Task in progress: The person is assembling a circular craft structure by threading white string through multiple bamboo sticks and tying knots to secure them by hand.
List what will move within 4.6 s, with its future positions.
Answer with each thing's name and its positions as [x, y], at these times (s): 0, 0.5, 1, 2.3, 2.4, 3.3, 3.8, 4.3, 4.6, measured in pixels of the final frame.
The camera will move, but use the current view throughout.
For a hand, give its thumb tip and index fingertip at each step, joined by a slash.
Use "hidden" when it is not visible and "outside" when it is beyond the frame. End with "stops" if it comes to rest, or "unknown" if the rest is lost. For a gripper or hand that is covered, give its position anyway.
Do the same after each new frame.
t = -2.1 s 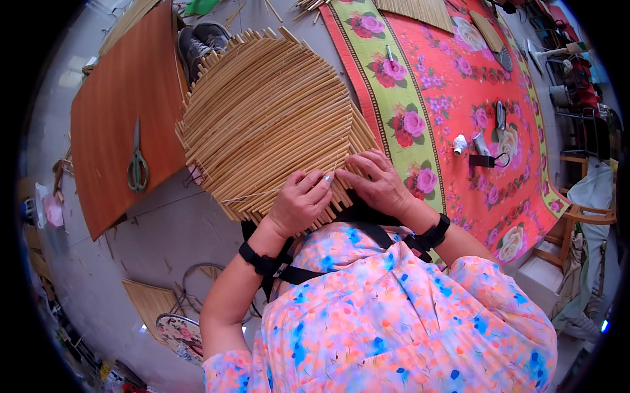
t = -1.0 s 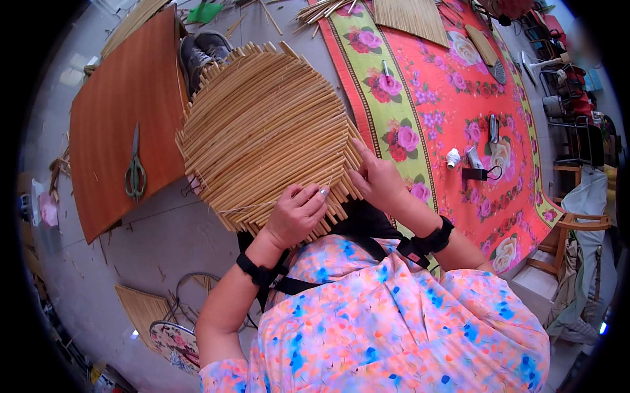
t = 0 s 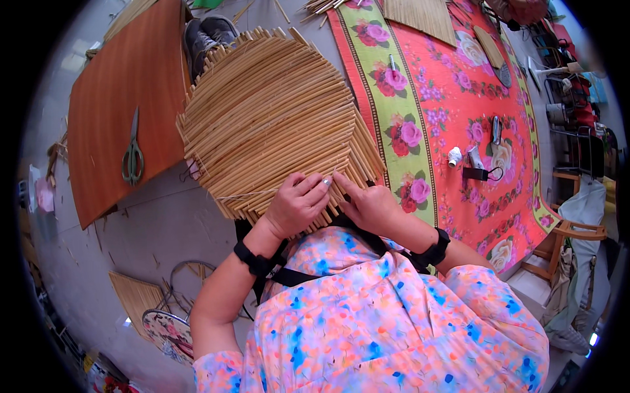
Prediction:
white string: [266, 192] [267, 192] [265, 189] [261, 179] [262, 178] [262, 187] stops
left hand: [321, 201]/[325, 192] [321, 200]/[327, 189] [320, 199]/[324, 188] [317, 184]/[315, 181] [317, 184]/[314, 182] [319, 191]/[316, 190] stops
right hand: [343, 203]/[336, 171] [348, 200]/[339, 170] [353, 200]/[335, 172] [358, 196]/[336, 173] [358, 196]/[336, 172] [357, 199]/[336, 178] [362, 198]/[348, 190] [349, 198]/[330, 180] [348, 198]/[327, 180]

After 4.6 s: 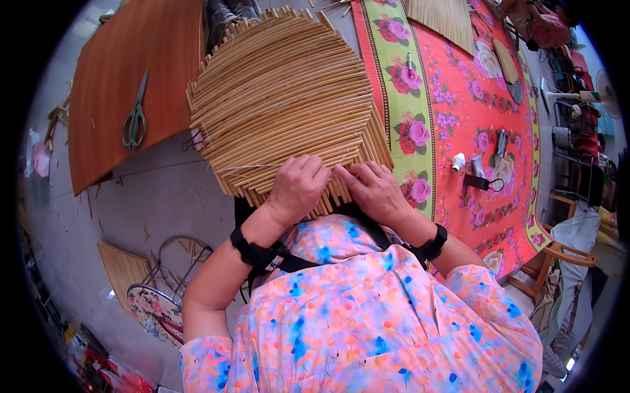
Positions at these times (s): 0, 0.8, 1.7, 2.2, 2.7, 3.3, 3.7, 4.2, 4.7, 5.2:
white string: [270, 165] [272, 163] [276, 162] [282, 163] [305, 168] [307, 180] [260, 188] stops
left hand: [328, 179]/[322, 176] [203, 163]/[201, 160] [221, 157]/[221, 152] [240, 174]/[238, 169] [292, 165]/[289, 164] [299, 194]/[299, 189] [325, 178]/[325, 170] [324, 176]/[322, 176] stops

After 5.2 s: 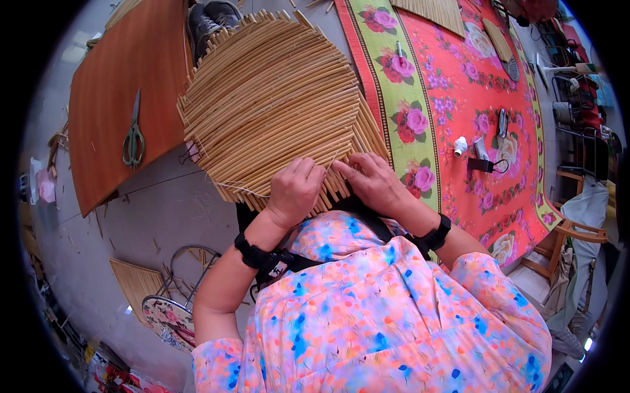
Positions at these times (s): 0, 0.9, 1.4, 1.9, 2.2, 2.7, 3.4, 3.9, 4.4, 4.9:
white string: [259, 196] [258, 195] [257, 194] [256, 194] [256, 194] [256, 193] [256, 193] [283, 193] stops
right hand: [355, 179]/[335, 163] [356, 178]/[337, 161] [352, 180]/[331, 163] [349, 180]/[329, 164] [349, 180]/[328, 164] [350, 179]/[329, 163] [356, 177]/[340, 161] [344, 195]/[331, 186] [332, 224]/[329, 217] [334, 219]/[330, 216]

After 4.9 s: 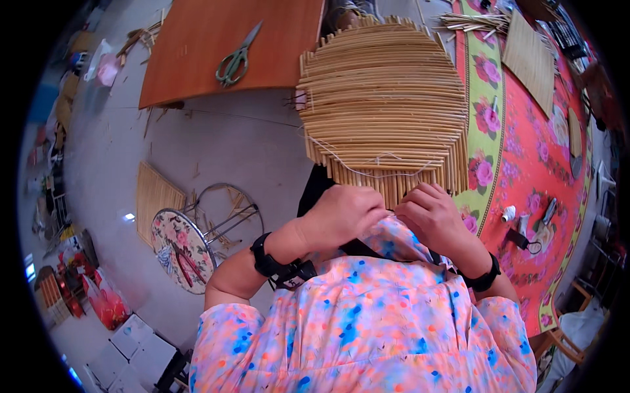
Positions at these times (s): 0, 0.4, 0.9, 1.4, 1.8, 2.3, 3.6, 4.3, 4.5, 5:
white string: [369, 175] [369, 175] [362, 177] [373, 178] [375, 174] [394, 187] [343, 179] [348, 172] [350, 173] [365, 181]
thin metal needle: [391, 211] [398, 204] [404, 194] [403, 202] [403, 205] hidden hidden hidden hidden hidden
left hand: [377, 209]/[372, 205] [286, 133]/[283, 128] [296, 138]/[296, 137] [341, 172]/[344, 165] [344, 173]/[343, 171] [361, 193]/[363, 192] [205, 151]/[236, 177] [247, 148]/[259, 106] [247, 147]/[261, 141] [342, 329]/[346, 312]
right hand: [403, 218]/[402, 213] [410, 206]/[411, 203] [416, 197]/[417, 195] [416, 204]/[418, 202] [415, 208]/[418, 206] [401, 221]/[403, 217] [405, 199]/[408, 195] [409, 195]/[411, 194] [411, 195]/[413, 193] [447, 185]/[451, 183]

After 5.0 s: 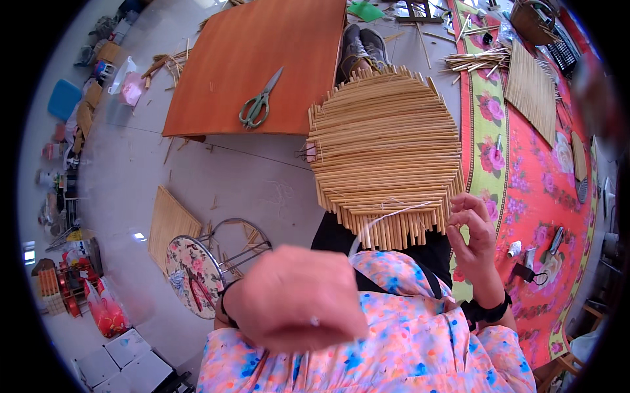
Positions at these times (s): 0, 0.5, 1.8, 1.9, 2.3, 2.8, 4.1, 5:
white string: [372, 224] [399, 242] [400, 199] [401, 201] [405, 196] [409, 204] [405, 204] [395, 201]
left hand: [346, 339]/[350, 327] outside [393, 194]/[392, 196] [394, 197]/[393, 198] [400, 200]/[400, 201] [409, 209]/[406, 211] [400, 208]/[398, 209] [392, 199]/[388, 198]
right hand: [447, 227]/[450, 225] [450, 239]/[452, 236] [399, 221]/[394, 218] [398, 221]/[394, 218] [403, 210]/[402, 195] [406, 207]/[413, 207] [407, 210]/[410, 201] [391, 214]/[394, 210]

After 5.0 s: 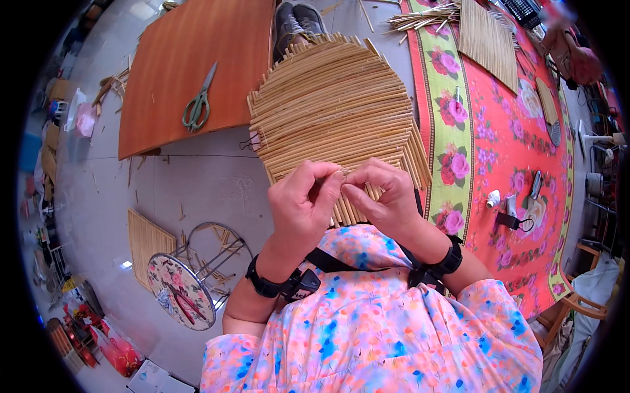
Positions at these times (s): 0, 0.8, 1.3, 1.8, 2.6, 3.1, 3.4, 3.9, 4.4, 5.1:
left hand: [337, 173]/[333, 173] [351, 178]/[343, 185] [354, 179]/[346, 184] [354, 179]/[345, 184] [353, 179]/[346, 185] [352, 179]/[345, 183] [351, 178]/[345, 180] [347, 175]/[341, 176] [345, 177]/[347, 180] [333, 183]/[332, 187]
right hand: [343, 189]/[346, 183] [349, 186]/[354, 181] [348, 187]/[356, 185] [348, 188]/[356, 185] [349, 189]/[358, 187] [347, 190]/[358, 189] [348, 190]/[359, 189] [347, 192]/[354, 190] [350, 183]/[351, 169] [346, 178]/[353, 175]

